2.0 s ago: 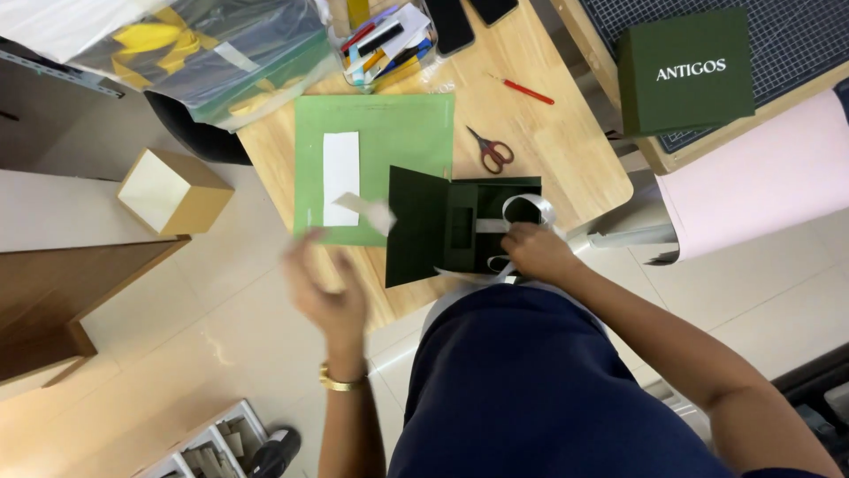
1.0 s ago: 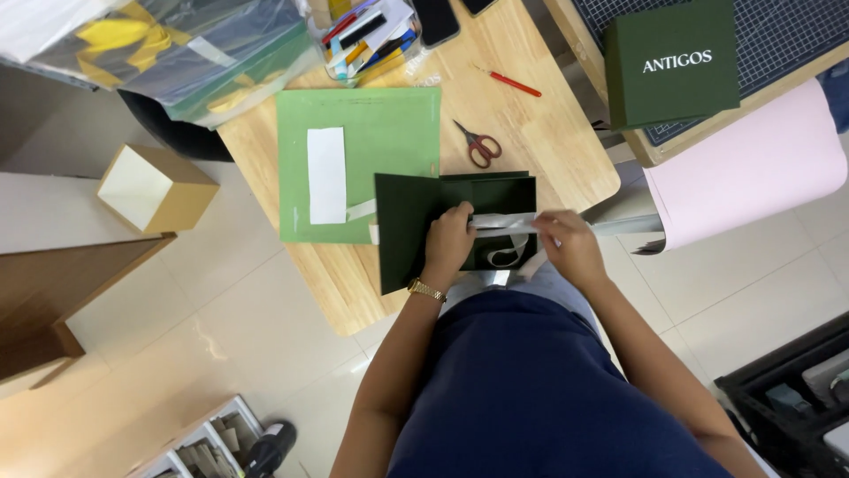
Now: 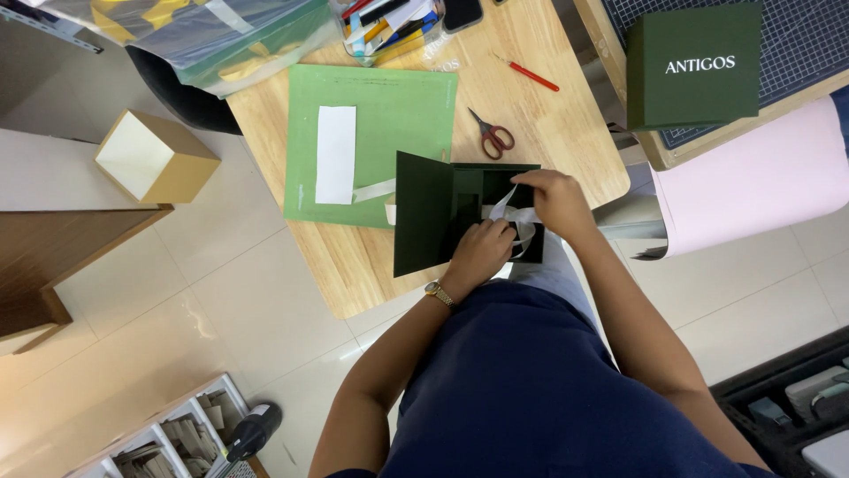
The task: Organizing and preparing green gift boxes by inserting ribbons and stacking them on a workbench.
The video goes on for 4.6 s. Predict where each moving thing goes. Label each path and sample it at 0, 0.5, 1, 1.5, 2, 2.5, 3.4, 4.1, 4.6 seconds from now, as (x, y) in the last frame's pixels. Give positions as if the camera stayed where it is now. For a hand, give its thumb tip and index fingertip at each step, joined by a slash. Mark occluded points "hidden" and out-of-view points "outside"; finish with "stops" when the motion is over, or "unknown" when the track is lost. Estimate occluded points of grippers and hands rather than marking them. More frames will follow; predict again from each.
small green ANTIGOS gift box with white ribbons: (467, 215) (464, 209) (464, 209) (461, 208) (478, 205) (487, 211) (502, 212) (491, 212) (484, 211)
left hand: (510, 242)/(512, 237) (361, 220)/(369, 231) (352, 184)/(361, 173) (563, 280)/(571, 266) (465, 218)/(485, 184) (457, 215)/(459, 208) (504, 202)/(509, 206) (531, 219)/(528, 225) (559, 211)/(561, 219)
right hand: (536, 185)/(512, 179) (629, 214)/(618, 207) (594, 185)/(581, 180) (504, 207)/(481, 201) (491, 252)/(478, 254) (530, 217)/(522, 209) (558, 255)/(553, 251) (556, 193)/(550, 189) (531, 190)/(524, 185)

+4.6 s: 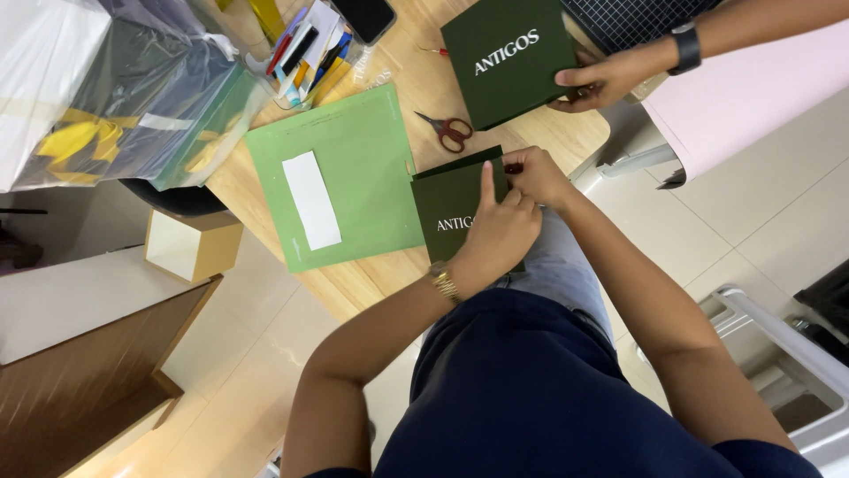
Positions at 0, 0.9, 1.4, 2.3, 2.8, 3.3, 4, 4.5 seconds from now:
small green ANTIGOS gift box with white ribbons: (464, 215) (478, 212) (491, 210) (504, 208) stops
left hand: (522, 205)/(527, 212) (496, 224)/(523, 219) (507, 213)/(520, 204) stops
right hand: (505, 177)/(497, 174) (548, 183)/(548, 176) (517, 243)/(542, 193) (523, 235)/(534, 201) (529, 230)/(536, 205) (517, 232)/(545, 197) (521, 227)/(528, 202) (517, 229)/(529, 202)

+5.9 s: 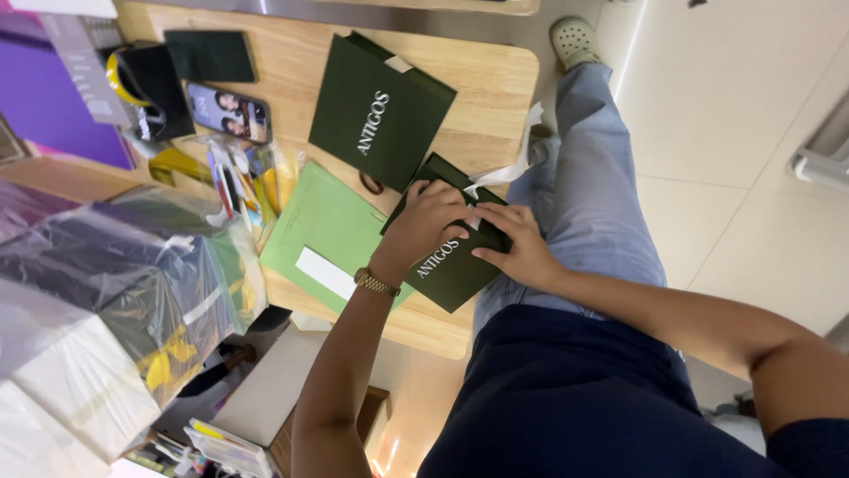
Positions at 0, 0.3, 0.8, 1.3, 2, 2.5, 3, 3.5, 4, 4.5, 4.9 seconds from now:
small green ANTIGOS gift box with white ribbons: (448, 236) (446, 236) (446, 237) (443, 238) (442, 243) (437, 245) (436, 230) (436, 230) (436, 230) (435, 236) (426, 239)
large green ANTIGOS gift box: (379, 114) (379, 114) (379, 114) (379, 114) (379, 114) (379, 114) (363, 128) (356, 120) (329, 122) (315, 146) (315, 146)
left hand: (468, 233)/(467, 227) (463, 234)/(466, 226) (461, 234)/(462, 228) (463, 233)/(463, 227) (407, 286)/(409, 281) (391, 308)/(402, 291) (317, 194)/(343, 179) (335, 168)/(355, 163) (327, 198)/(326, 194) (482, 202)/(470, 195) (460, 223)/(465, 225)
right hand: (474, 248)/(472, 209) (471, 251)/(465, 220) (470, 247)/(464, 221) (470, 240)/(469, 213) (466, 246)/(474, 210) (462, 270)/(470, 214) (349, 143)/(378, 104) (333, 108)/(367, 76) (388, 85)/(405, 48) (506, 209)/(511, 190) (484, 189)/(496, 182)

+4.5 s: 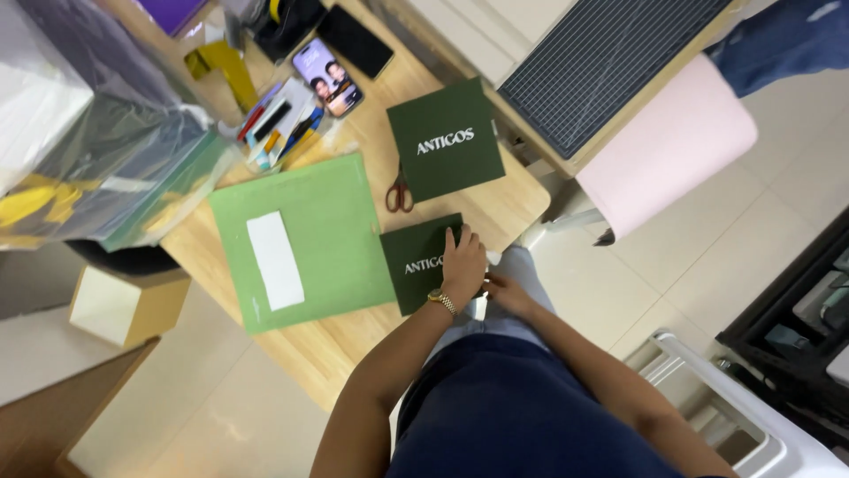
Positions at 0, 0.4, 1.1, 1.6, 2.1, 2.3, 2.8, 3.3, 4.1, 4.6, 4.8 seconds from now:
small green ANTIGOS gift box with white ribbons: (427, 263) (426, 258) (427, 265) (409, 267) (411, 270) (411, 269) (406, 277) (400, 284) (411, 276) stops
left hand: (483, 257)/(476, 248) (478, 254)/(478, 258) (375, 290)/(375, 282) (327, 302)/(328, 294) (297, 313)/(303, 312) (300, 311)/(307, 311) (312, 305)/(316, 315) (295, 286)/(241, 259) (449, 245)/(450, 232) (442, 242)/(449, 226) (445, 250)/(453, 247)
right hand: (477, 280)/(479, 272) (473, 256)/(474, 260) (526, 221)/(526, 218) (522, 214)/(518, 211) (456, 239)/(463, 252) (459, 248)/(449, 232) (441, 260)/(422, 249) (419, 262)/(407, 268) (474, 265)/(461, 263) (463, 275)/(457, 262) (465, 272)/(457, 264)

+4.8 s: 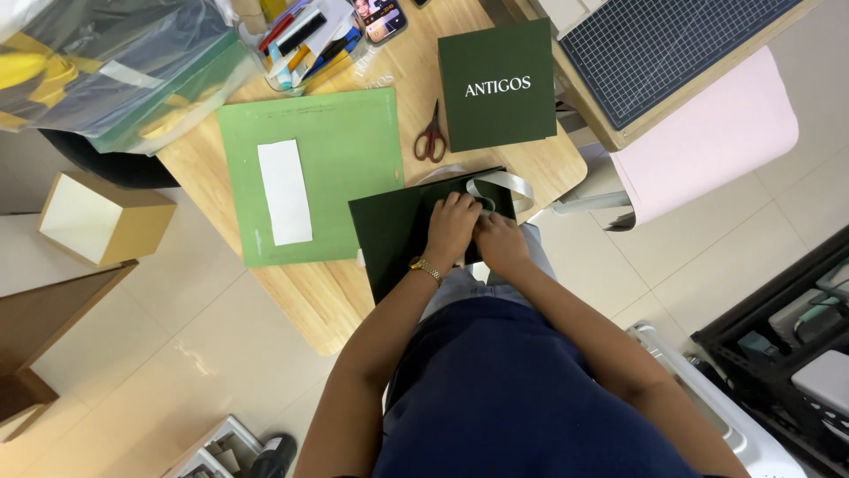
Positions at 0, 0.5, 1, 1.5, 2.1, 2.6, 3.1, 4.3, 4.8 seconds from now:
small green ANTIGOS gift box with white ribbons: (427, 231) (426, 227) (430, 233) (430, 231) (436, 228) (433, 235) (434, 236) (475, 220) (481, 216)
left hand: (471, 211)/(478, 209) (464, 213)/(468, 217) (487, 256)/(484, 256) (487, 258)/(480, 248) (317, 238)/(306, 230) (361, 254)/(333, 235) (444, 278)/(446, 239) (491, 224)/(497, 227) (492, 221)/(485, 225)
right hand: (483, 239)/(476, 229) (483, 241)/(480, 232) (462, 199)/(468, 217) (501, 228)/(500, 226) (508, 216)/(505, 200) (515, 192)/(508, 181) (426, 282)/(400, 247) (498, 244)/(501, 242) (491, 204)/(483, 216)

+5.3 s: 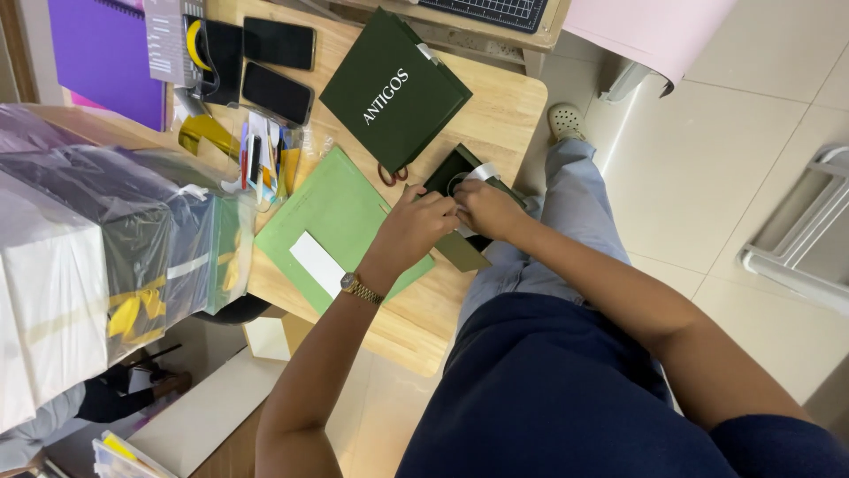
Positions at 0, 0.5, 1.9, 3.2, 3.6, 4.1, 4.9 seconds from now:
small green ANTIGOS gift box with white ribbons: (462, 210) (473, 209) (475, 204) (429, 244) (417, 259) (414, 269) (418, 274)
left hand: (450, 227)/(444, 229) (476, 201)/(477, 196) (480, 189)/(484, 182) (432, 249)/(429, 243) (421, 265)/(419, 270) (409, 278)/(416, 280) (417, 287)/(409, 288)
right hand: (454, 210)/(456, 206) (495, 206)/(495, 200) (497, 197)/(497, 154) (456, 253)/(430, 227) (452, 265)/(425, 250) (448, 271)/(426, 260) (447, 274)/(428, 268)

